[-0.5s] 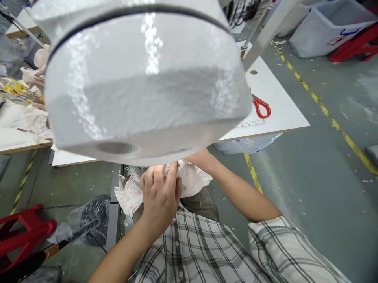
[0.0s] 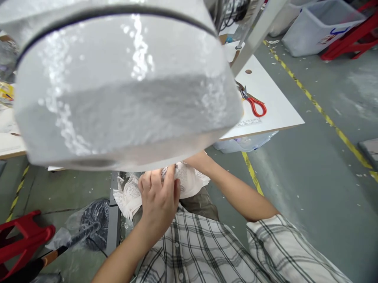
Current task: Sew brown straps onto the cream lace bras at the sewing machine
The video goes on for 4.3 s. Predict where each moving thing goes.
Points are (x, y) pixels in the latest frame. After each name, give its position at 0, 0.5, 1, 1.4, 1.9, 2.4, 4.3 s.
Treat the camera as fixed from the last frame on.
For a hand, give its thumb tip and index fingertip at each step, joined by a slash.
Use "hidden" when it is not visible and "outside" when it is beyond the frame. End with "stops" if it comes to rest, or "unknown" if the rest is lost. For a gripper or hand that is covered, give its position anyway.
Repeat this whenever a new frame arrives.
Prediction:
cream lace bra piece: (184, 179) (176, 179) (172, 181) (169, 181) (195, 193) (190, 195) (239, 216)
left hand: (175, 181)/(173, 162) (165, 179)/(155, 163) (163, 173)/(155, 166) (163, 174)/(151, 165) (172, 197)/(172, 187) (189, 206)/(190, 216) (113, 196)/(118, 186)

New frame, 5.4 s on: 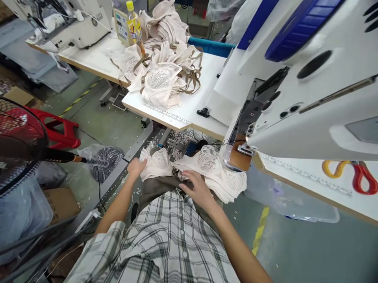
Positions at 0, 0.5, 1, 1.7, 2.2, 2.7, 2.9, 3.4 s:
cream lace bra piece: (156, 164) (171, 156) stops
cream lace bra piece: (204, 167) (207, 182) (212, 199) hidden hidden (245, 211) (228, 212) (247, 223)
brown strap: hidden hidden hidden outside outside (285, 199) (297, 207) (289, 200)

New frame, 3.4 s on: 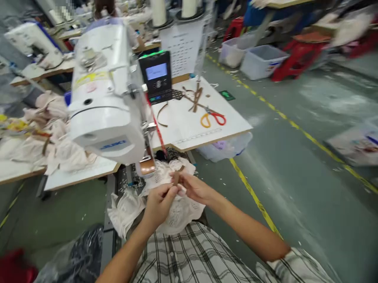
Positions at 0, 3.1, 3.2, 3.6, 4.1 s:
cream lace bra piece: (176, 212) (157, 199) (158, 200) (154, 197) (151, 196)
left hand: (175, 187)/(181, 192) (142, 169)/(148, 166) (143, 170)/(148, 167) (142, 172)/(147, 169) (137, 173)/(142, 169)

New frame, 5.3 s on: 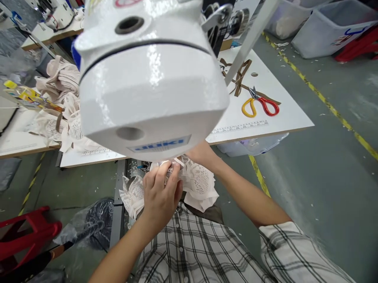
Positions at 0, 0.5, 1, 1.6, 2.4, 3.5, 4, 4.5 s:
cream lace bra piece: (174, 175) (176, 176) (195, 207) (199, 242) (179, 214) stops
brown strap: hidden hidden (201, 172) (193, 208) hidden hidden hidden hidden
thread snips on a red cord: hidden hidden hidden hidden hidden (202, 145) (242, 158) (280, 170)
left hand: (179, 180)/(179, 165) (178, 179)/(178, 163) (196, 201)/(194, 201) (188, 224)/(185, 229) (136, 218)/(137, 213) (178, 200)/(182, 186) unknown

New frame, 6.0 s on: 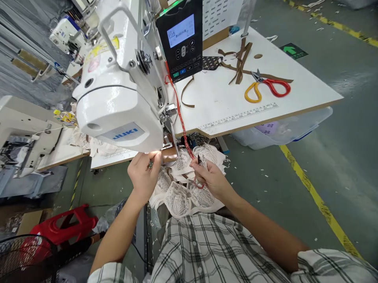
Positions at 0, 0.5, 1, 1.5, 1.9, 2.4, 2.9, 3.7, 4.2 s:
thread snips on a red cord: (198, 167) (192, 155) (173, 147) (173, 148) (187, 160) (192, 172) (176, 169) hidden hidden
left hand: (158, 155)/(159, 158) (157, 150)/(155, 160) (157, 150)/(157, 156) (158, 148)/(158, 156) (168, 170)/(173, 163) (164, 160)/(165, 164) (169, 170)/(170, 172) (163, 150)/(164, 160) (163, 150)/(165, 158)
right hand: (193, 163)/(192, 167) (179, 155)/(180, 156) (166, 147)/(161, 143) (166, 147)/(162, 144) (175, 165)/(186, 172) (191, 160)/(187, 173) (175, 164)/(177, 176) (222, 163)/(224, 155) (219, 162)/(220, 156)

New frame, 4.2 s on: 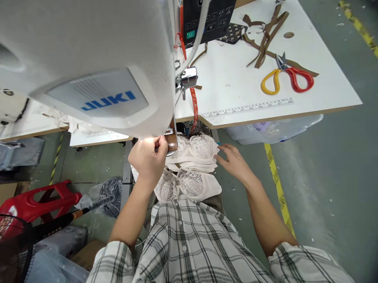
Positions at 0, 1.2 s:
left hand: (160, 136)/(160, 146) (152, 172)/(152, 163)
right hand: (216, 155)/(217, 148) (179, 126)/(177, 129)

